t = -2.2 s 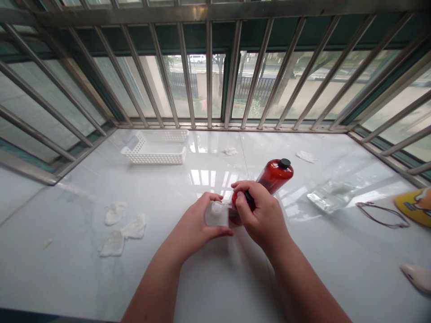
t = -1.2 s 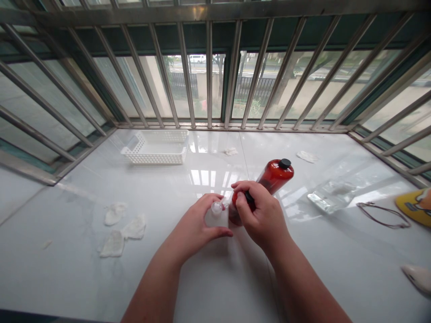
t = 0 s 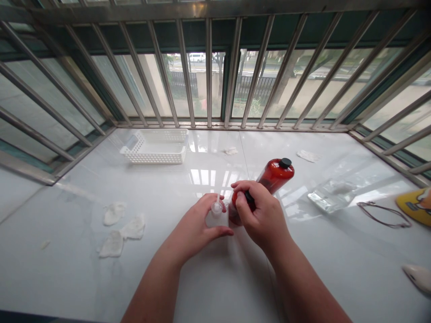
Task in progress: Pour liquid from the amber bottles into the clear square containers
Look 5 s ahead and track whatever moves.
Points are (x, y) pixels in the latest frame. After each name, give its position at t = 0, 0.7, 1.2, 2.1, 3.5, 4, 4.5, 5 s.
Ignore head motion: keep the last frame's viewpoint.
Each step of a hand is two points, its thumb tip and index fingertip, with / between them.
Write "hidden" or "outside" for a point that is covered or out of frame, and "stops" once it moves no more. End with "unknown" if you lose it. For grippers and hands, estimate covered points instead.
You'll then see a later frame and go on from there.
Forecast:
clear square pump container: (218, 216) (217, 216) (217, 216) (218, 217) (218, 215) (219, 213) (217, 210) (205, 201)
left hand: (234, 231)/(226, 210) (232, 230)/(222, 201) (233, 230)/(224, 202) (234, 233)/(228, 214) (222, 217)/(224, 196) (226, 214)/(224, 197) (224, 211)/(219, 205) (211, 195)/(202, 203)

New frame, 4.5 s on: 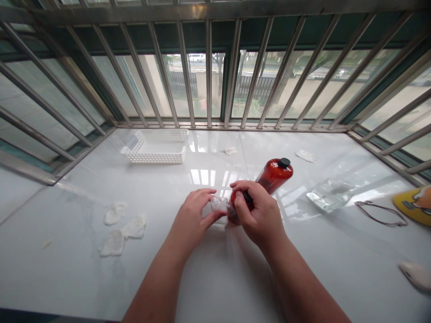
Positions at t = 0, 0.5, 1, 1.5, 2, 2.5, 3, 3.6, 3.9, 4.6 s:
clear square pump container: (217, 209) (206, 200) stops
left hand: (224, 210)/(219, 204) (211, 195)/(202, 203) (209, 194)/(200, 194) stops
right hand: (240, 194)/(233, 193) (239, 194)/(232, 192) (224, 200)/(232, 181) (226, 198)/(229, 186) (226, 199)/(228, 189) stops

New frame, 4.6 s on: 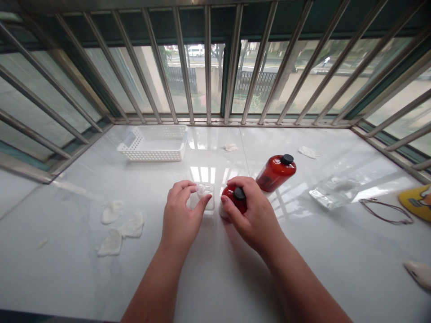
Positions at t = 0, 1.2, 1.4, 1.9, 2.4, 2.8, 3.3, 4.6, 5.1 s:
clear square pump container: (203, 200) (204, 198) (205, 200) (203, 201) (187, 197) (177, 193) (201, 199) (224, 220) (220, 227)
amber bottle with black cap: (233, 200) (233, 200) (233, 200) (233, 201) (233, 200) (233, 201) (233, 200) (244, 195) (246, 193)
left hand: (207, 193)/(201, 192) (210, 195)/(203, 190) (210, 196)/(206, 193) (204, 194)/(204, 194) (185, 187)/(185, 187) (176, 186)/(174, 182) (199, 194)/(204, 193) (235, 234)/(223, 189) (212, 253)/(199, 239)
right hand: (226, 198)/(228, 188) (226, 197)/(228, 189) (226, 198)/(228, 188) (226, 197)/(227, 188) (226, 197)/(228, 189) (227, 197)/(227, 189) (225, 198)/(233, 179) (221, 202)/(225, 204) (218, 202)/(224, 203)

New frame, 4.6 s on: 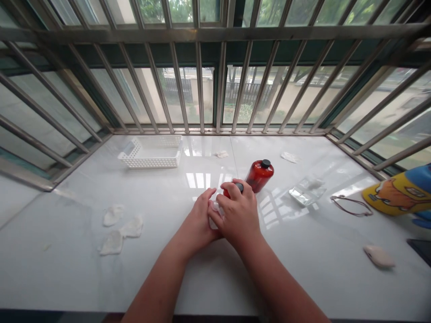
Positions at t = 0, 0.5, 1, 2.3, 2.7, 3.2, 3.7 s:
clear square pump container: (215, 216) (211, 222) (220, 229) (303, 241) stops
amber bottle with black cap: (231, 195) (233, 193) (243, 202) (333, 224) (341, 228) stops
amber bottle with black cap: (259, 176) (259, 176) (259, 176) (259, 176) (256, 179) (195, 206) (194, 209)
left hand: (225, 230)/(214, 190) (204, 246)/(193, 233) (170, 266)/(169, 281) (169, 261)/(171, 270) (171, 261)/(172, 272) stops
right hand: (212, 202)/(216, 203) (210, 202)/(215, 202) (222, 207)/(227, 208) (302, 212)/(313, 195) (256, 162)/(265, 151) (188, 195)/(191, 181) (292, 150)/(291, 148)

